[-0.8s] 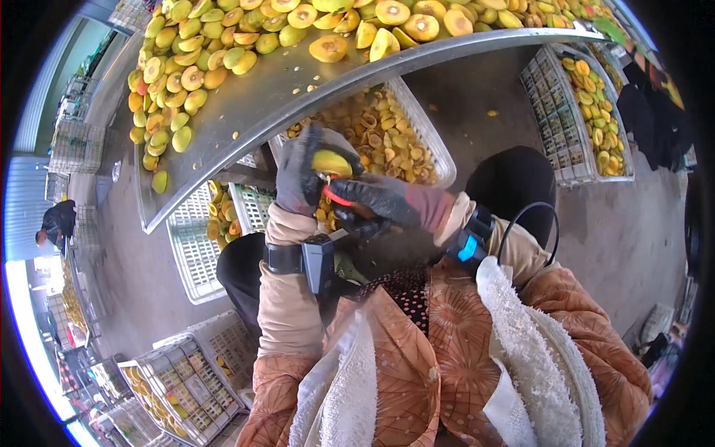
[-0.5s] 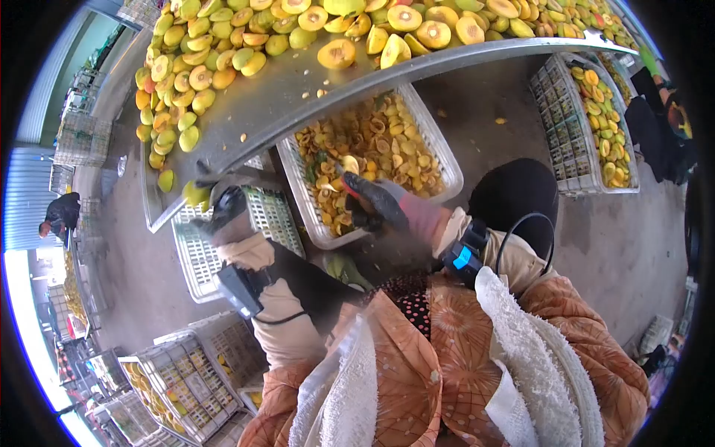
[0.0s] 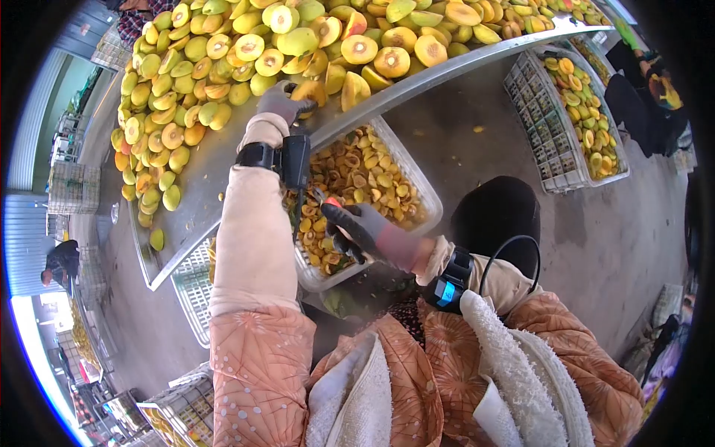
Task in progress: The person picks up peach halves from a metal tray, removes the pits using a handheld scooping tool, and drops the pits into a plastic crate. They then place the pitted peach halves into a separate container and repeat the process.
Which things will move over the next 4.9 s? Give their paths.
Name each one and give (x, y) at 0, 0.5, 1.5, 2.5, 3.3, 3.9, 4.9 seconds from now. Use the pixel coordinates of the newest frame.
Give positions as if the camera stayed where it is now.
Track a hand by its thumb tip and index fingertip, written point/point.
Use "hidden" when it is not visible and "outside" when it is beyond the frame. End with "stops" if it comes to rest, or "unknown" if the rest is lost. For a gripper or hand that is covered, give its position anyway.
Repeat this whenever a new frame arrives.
red-handled pitting tool: (330, 203) (317, 221) (320, 251) (317, 205) (316, 229) (320, 247) (310, 264)
orange-yellow peach half: (309, 94) (284, 225) (306, 235) hidden hidden hidden hidden
pale green peach half: (209, 112) (209, 112) (209, 112) (207, 111) (286, 214) (302, 219) (242, 266)
peach pit: hidden hidden hidden hidden (284, 216) (303, 225) (298, 245)
left hand: (311, 99)/(290, 86) (255, 194)/(271, 180) (254, 203)/(287, 189) (211, 112)/(194, 103) (269, 212)/(265, 190) (263, 212)/(272, 195) (224, 270)/(241, 241)
right hand: (326, 205)/(332, 234) (311, 241)/(316, 237) (324, 254)/(337, 278) (322, 196)/(325, 243) (315, 247)/(320, 239) (312, 263)/(320, 264) (315, 262)/(321, 291)

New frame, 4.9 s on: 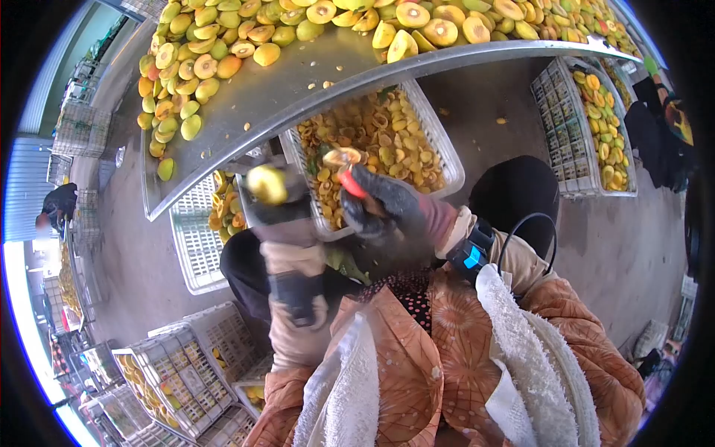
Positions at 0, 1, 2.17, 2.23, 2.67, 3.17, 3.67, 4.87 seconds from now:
red-handled pitting tool: (349, 180) (356, 147) (356, 173) (355, 178) (356, 190) (383, 175) (345, 161) (343, 181)
orange-yellow peach half: (266, 54) (286, 78) (340, 155) (338, 160) (342, 173) (272, 152) (250, 175) (320, 157)
peach pit: hidden (286, 82) (341, 165) (338, 171) (355, 171) (370, 171) hidden hidden
left hand: (247, 181)/(270, 157) (275, 81)/(287, 66) (268, 136)/(337, 127) (267, 141)/(333, 133) (291, 134)/(333, 149) (290, 148)/(278, 140) (258, 166)/(251, 153) (262, 142)/(306, 135)
right hand: (356, 177)/(354, 213) (354, 155)/(349, 170) (349, 188)/(354, 191) (346, 191)/(349, 193) (346, 201)/(347, 210) (374, 191)/(395, 188) (338, 175)/(346, 182) (342, 192)/(353, 189)

